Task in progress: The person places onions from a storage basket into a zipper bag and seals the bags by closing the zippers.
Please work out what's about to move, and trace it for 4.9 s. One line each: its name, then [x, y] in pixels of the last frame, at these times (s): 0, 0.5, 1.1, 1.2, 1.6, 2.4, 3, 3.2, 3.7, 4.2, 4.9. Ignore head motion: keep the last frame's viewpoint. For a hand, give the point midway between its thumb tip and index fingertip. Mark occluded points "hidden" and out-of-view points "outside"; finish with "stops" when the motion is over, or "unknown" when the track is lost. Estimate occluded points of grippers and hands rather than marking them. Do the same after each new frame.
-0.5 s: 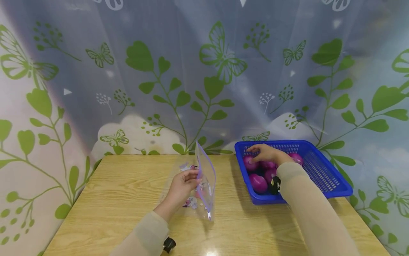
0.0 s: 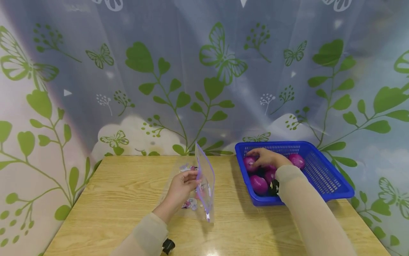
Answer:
red onion: [251, 164] [251, 165] [252, 163] [252, 162] [253, 157] [252, 150] [246, 149] [243, 149] [230, 152] [219, 157] [217, 161]
right hand: [246, 160] [246, 163] [247, 161] [248, 161] [249, 155] [247, 147] [242, 145] [240, 146] [228, 149] [218, 153] [215, 158]

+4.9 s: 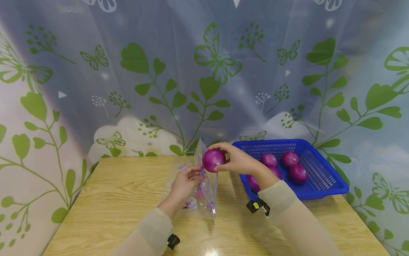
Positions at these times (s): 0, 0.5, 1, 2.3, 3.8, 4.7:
red onion: [213, 160] [216, 162] [219, 162] [192, 193] [190, 193] [189, 193]
left hand: [203, 171] [203, 169] [205, 165] [203, 163] [199, 165] [195, 166]
right hand: [211, 158] [213, 159] [215, 159] [217, 154] [229, 152] [234, 149]

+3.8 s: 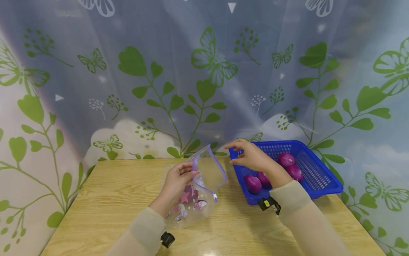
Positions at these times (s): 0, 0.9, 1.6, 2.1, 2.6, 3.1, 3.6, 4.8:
right hand: [226, 153] [231, 151] [242, 145] [250, 141] [257, 137] [261, 143] [263, 151] [260, 160]

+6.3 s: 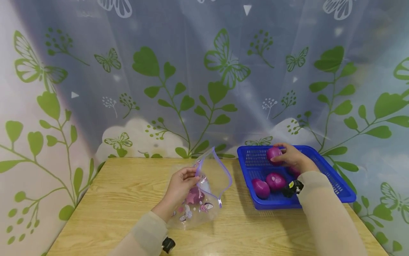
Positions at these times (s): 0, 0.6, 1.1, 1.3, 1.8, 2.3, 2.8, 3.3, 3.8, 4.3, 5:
red onion: [274, 154] [270, 146] [267, 144] [265, 145] [261, 148] [255, 153] [247, 158] [237, 164] [231, 170] [227, 173] [223, 177]
right hand: [269, 152] [265, 144] [262, 142] [261, 143] [257, 146] [251, 152] [244, 157] [234, 162] [227, 168] [224, 170] [221, 174]

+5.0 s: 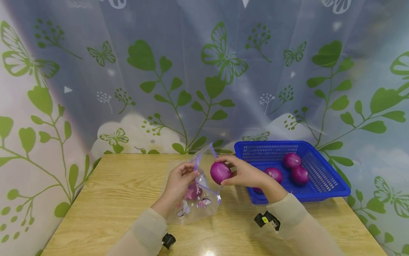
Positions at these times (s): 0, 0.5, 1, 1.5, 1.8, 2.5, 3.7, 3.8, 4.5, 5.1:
clear zipper bag with purple seal: [199, 185] [199, 186] [199, 186] [200, 184] [202, 180] [201, 174] [202, 181] stops
red onion: [192, 192] [191, 192] [191, 192] [190, 190] [190, 189] [181, 190] hidden hidden hidden hidden
red onion: [220, 173] [210, 187] [210, 187] [208, 186] [208, 185] [197, 181] hidden hidden hidden hidden
left hand: [198, 167] [199, 167] [199, 165] [201, 161] [203, 156] [199, 149] [196, 162] stops
right hand: [218, 170] [221, 166] [225, 166] [228, 165] [230, 164] [235, 162] [246, 161] [246, 161] [252, 161] [258, 161]

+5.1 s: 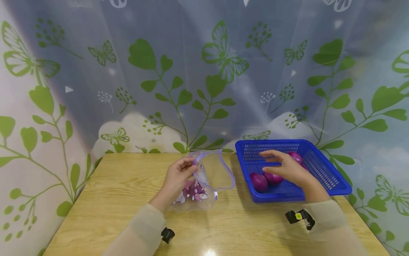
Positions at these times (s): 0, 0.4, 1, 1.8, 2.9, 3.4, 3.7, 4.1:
right hand: [259, 160] [264, 158] [265, 153] [267, 151] [268, 167] [265, 171] stops

